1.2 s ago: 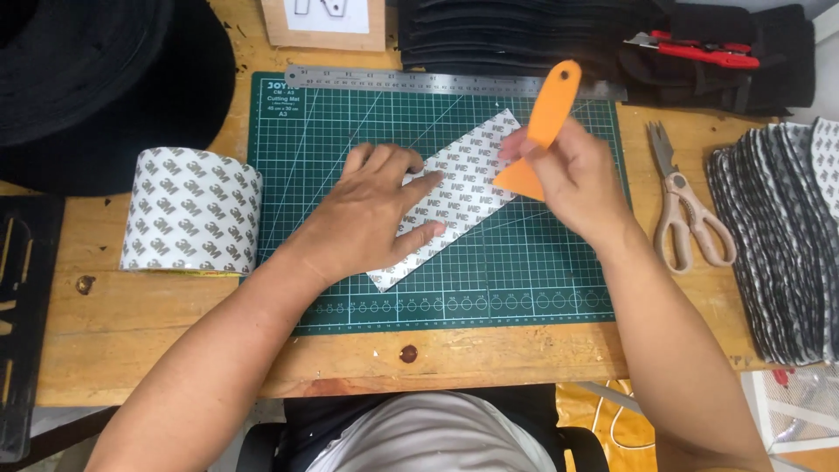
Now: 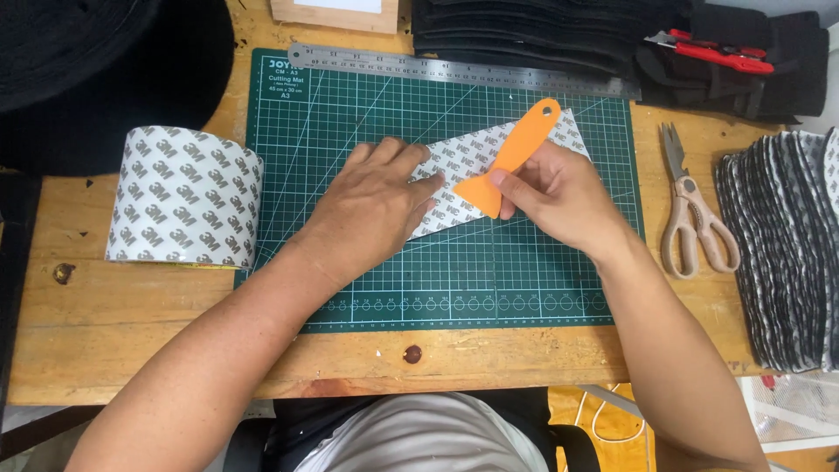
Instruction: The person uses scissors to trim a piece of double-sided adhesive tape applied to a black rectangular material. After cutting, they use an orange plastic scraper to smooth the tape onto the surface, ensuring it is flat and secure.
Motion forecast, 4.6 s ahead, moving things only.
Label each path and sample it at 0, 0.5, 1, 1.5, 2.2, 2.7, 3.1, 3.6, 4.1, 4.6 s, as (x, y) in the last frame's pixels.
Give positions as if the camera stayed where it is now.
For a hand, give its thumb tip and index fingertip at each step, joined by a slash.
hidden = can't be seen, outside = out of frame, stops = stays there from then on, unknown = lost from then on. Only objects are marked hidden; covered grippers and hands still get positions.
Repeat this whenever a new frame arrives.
orange plastic scraper: (513, 156) (493, 165) (467, 181) (451, 194) (510, 157) (522, 150) (504, 164) (567, 133) (561, 134) (654, 81)
rectangular strip covered with white 3M tape: (476, 174) (477, 174) (480, 174) (482, 173) (475, 175) (478, 171) (483, 171) (492, 174) (491, 177) (506, 158)
left hand: (425, 196)/(434, 189) (402, 189)/(434, 189) (401, 185)/(435, 188) (417, 188)/(425, 206) (406, 195)/(427, 198) (425, 201)/(432, 181) (425, 199)/(433, 182) (424, 202)/(431, 182) (439, 236)/(434, 179) (446, 189)/(444, 166)
right hand: (497, 178)/(484, 168) (480, 188)/(469, 183) (460, 205)/(456, 207) (438, 213)/(444, 227) (493, 179)/(484, 184) (511, 172)/(497, 163) (498, 189)/(484, 179) (555, 157)/(539, 144) (550, 157)/(532, 145) (626, 88)/(623, 87)

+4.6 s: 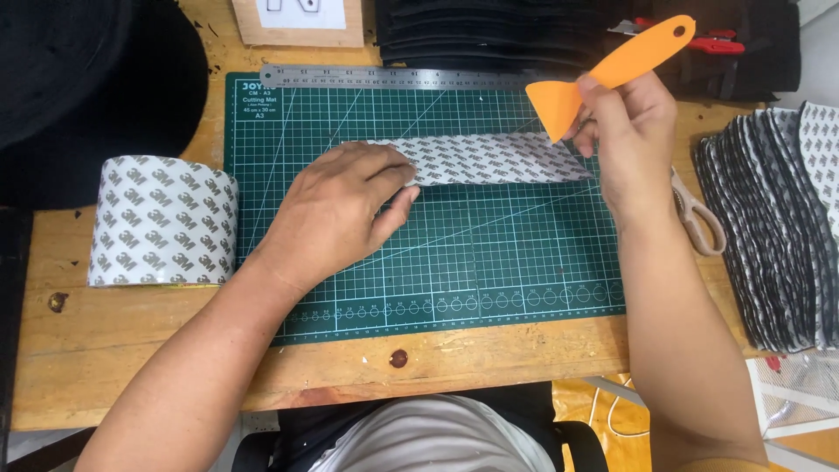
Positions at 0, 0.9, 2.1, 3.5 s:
orange plastic scraper: (612, 72) (661, 60) (469, 134) (458, 148)
rectangular strip covered with white 3M tape: (472, 159) (480, 158) (448, 159) (445, 160)
left hand: (415, 194)/(414, 172) (415, 182)/(414, 167) (405, 211)/(418, 185) (404, 212)/(417, 186)
right hand: (586, 81)/(584, 80) (636, 62)/(634, 65) (456, 170)/(452, 164) (449, 183)/(448, 179)

